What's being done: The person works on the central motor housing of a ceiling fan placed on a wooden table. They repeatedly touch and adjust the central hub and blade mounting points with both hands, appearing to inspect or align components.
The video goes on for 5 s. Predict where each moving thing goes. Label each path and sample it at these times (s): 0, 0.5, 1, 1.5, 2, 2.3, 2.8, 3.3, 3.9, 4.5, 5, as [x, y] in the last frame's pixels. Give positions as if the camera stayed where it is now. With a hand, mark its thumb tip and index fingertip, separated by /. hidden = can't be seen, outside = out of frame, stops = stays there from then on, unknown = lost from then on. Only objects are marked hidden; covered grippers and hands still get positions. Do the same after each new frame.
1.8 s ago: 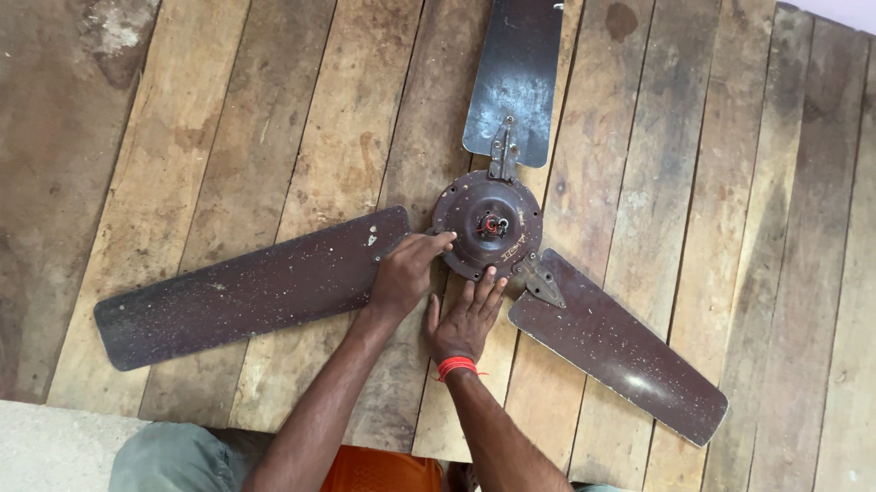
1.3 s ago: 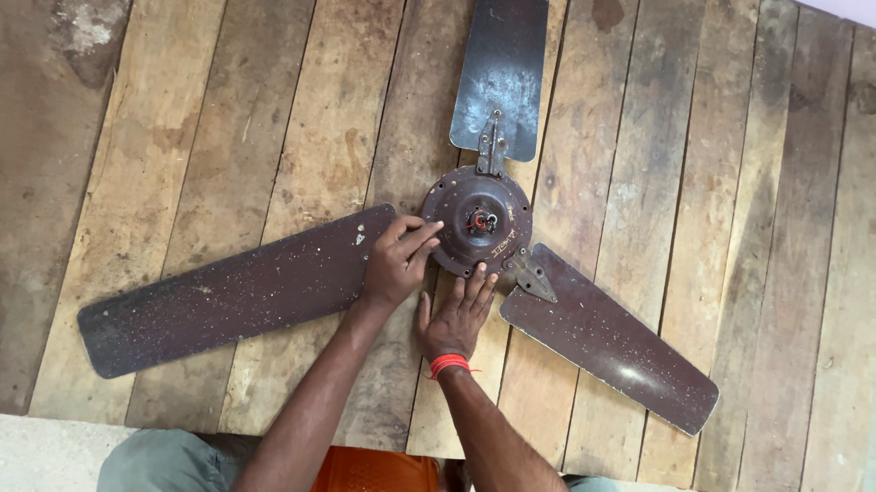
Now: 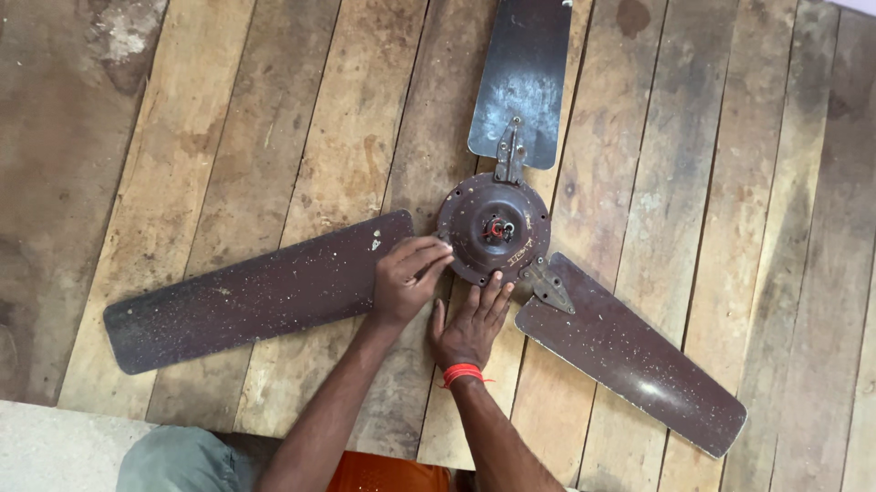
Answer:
left hand: [449, 258]/[447, 246] [452, 255]/[446, 244] [454, 269]/[449, 262] [459, 271]/[449, 258] [457, 260]/[456, 244] [457, 258]/[459, 244] [465, 257]/[462, 247] [462, 258]/[468, 242] [457, 256]/[454, 242] [452, 255]/[453, 243] [441, 239]/[442, 225]

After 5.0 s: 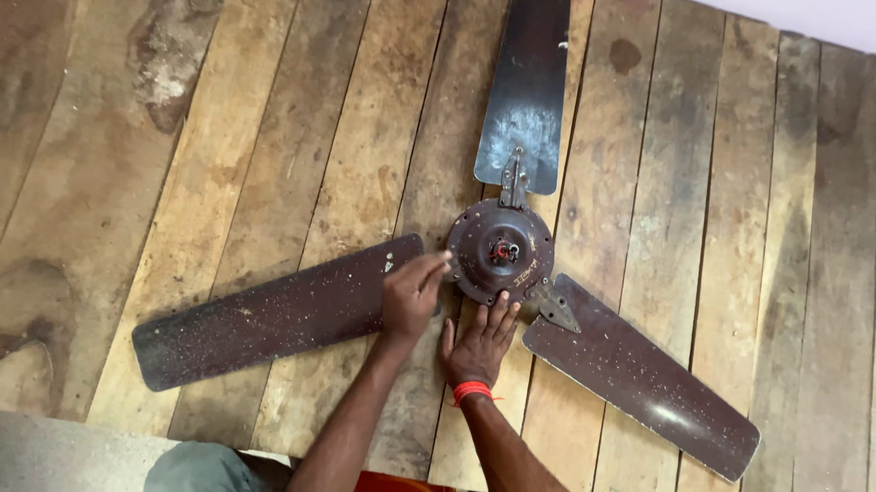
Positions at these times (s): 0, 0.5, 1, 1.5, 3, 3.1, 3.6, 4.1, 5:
left hand: [448, 263]/[449, 249] [450, 256]/[449, 242] [451, 255]/[446, 242] [451, 257]/[445, 243] [457, 266]/[452, 249] [452, 258]/[448, 241] [454, 258]/[454, 245] [447, 273]/[447, 255] [439, 344]/[441, 315]

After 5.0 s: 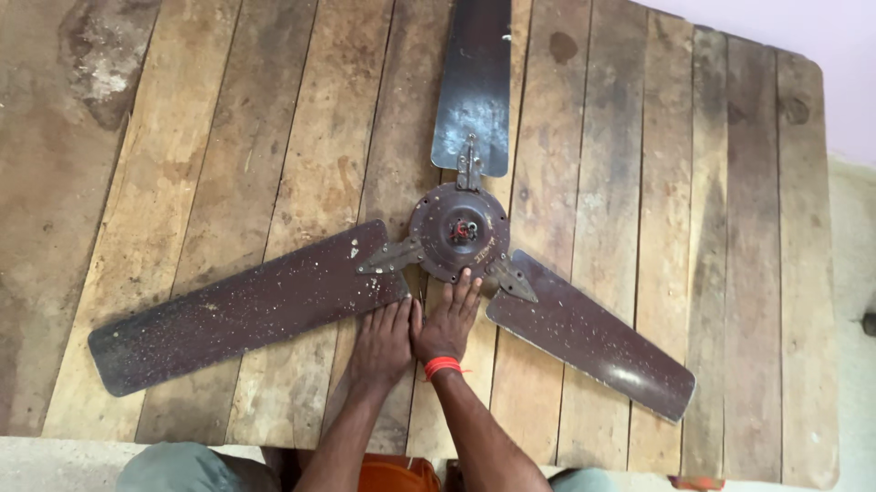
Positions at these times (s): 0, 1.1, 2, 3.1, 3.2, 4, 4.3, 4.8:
small black washer: hidden [460, 314] [460, 314] hidden hidden [490, 319] stops
left hand: [406, 325]/[406, 296] [424, 332]/[408, 294] stops
right hand: [417, 300]/[452, 279] [535, 306]/[511, 306] [462, 339]/[463, 335] [465, 329]/[464, 323] [467, 333]/[466, 328] [501, 317]/[496, 318] [501, 314]/[495, 314] [500, 310]/[494, 311]

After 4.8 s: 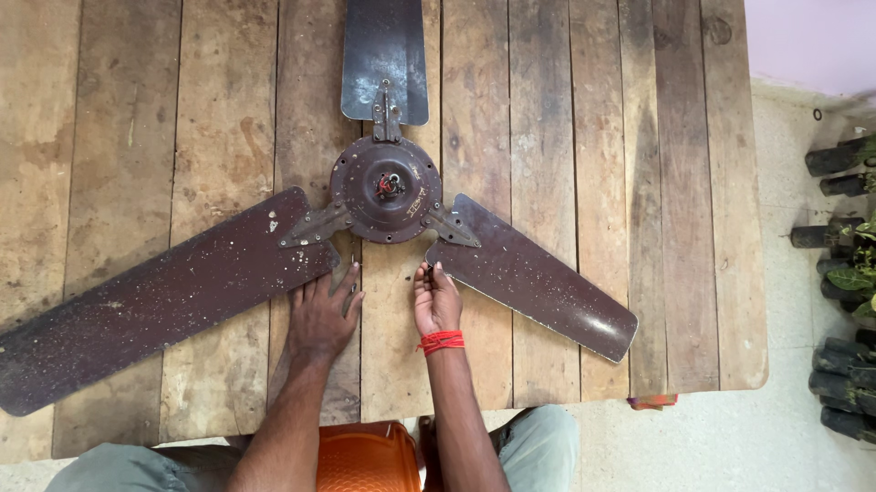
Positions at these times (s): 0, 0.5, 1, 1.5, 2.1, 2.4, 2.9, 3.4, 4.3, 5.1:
small black washer: [428, 269] [462, 247] [458, 229] [455, 233] hidden hidden hidden hidden hidden hidden
left hand: [363, 297]/[354, 263] [364, 295]/[356, 262] [366, 295]/[357, 259] [365, 295]/[357, 260] [367, 295]/[358, 261] [366, 295]/[357, 260] [367, 300]/[347, 265] [412, 292]/[418, 267] [437, 272]/[438, 240] [441, 275]/[436, 237]
right hand: [439, 265]/[433, 266] [465, 254]/[469, 249] [462, 231]/[466, 230] [459, 233]/[466, 231] [408, 282]/[409, 277] [419, 289]/[418, 283] [414, 292]/[415, 281] [420, 293]/[418, 279] [454, 275]/[453, 275] [456, 233]/[458, 233]

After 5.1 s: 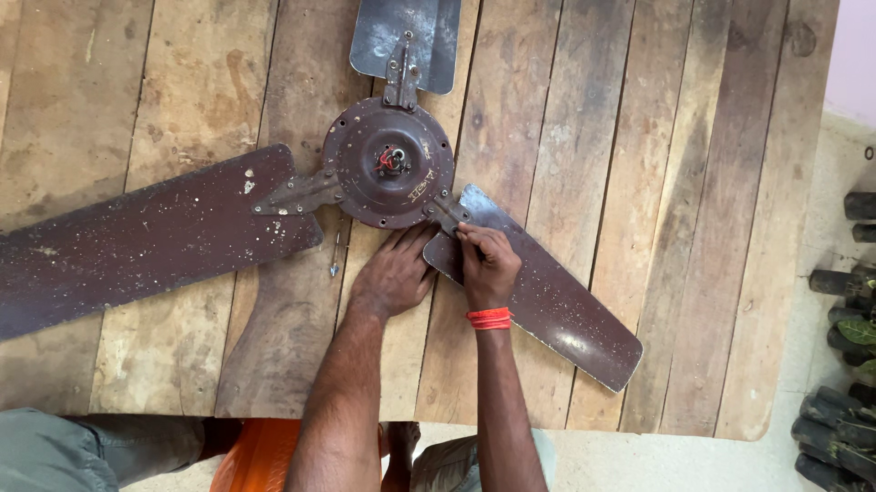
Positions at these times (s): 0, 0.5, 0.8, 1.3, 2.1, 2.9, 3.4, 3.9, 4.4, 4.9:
left hand: [435, 275]/[437, 230] [436, 273]/[439, 231] [435, 275]/[439, 229] [436, 273]/[440, 230] [434, 272]/[438, 230] [434, 272]/[437, 227] [426, 269]/[434, 229] [423, 264]/[431, 226] [346, 294]/[315, 243] [371, 258]/[327, 198]
right hand: [463, 234]/[465, 234] [470, 234]/[473, 236] [454, 242]/[457, 242] [442, 275]/[445, 263] [433, 304]/[440, 298] [451, 259]/[454, 254] [425, 287]/[437, 266] [422, 273]/[427, 258] [423, 269]/[428, 263] [423, 269]/[427, 276]

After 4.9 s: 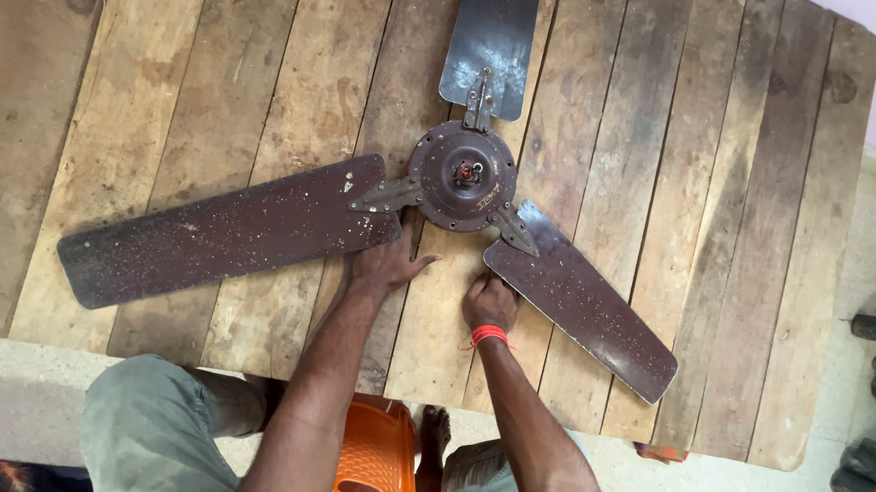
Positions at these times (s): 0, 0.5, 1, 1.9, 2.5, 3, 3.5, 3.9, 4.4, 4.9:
left hand: [441, 259]/[407, 205] [427, 266]/[400, 245] [413, 232]/[386, 234] [417, 268]/[394, 237] [437, 260]/[407, 222] [438, 261]/[413, 210] [435, 256]/[413, 209] [431, 253]/[409, 210] [410, 254]/[411, 211] [409, 249]/[414, 212]
right hand: [483, 275]/[485, 283] [483, 273]/[485, 282] [482, 273]/[484, 278] [481, 274]/[485, 275] [477, 273]/[485, 274] [456, 254]/[485, 243] [442, 259]/[460, 227] [439, 269]/[442, 250] [419, 275]/[422, 246] [420, 271]/[417, 243]

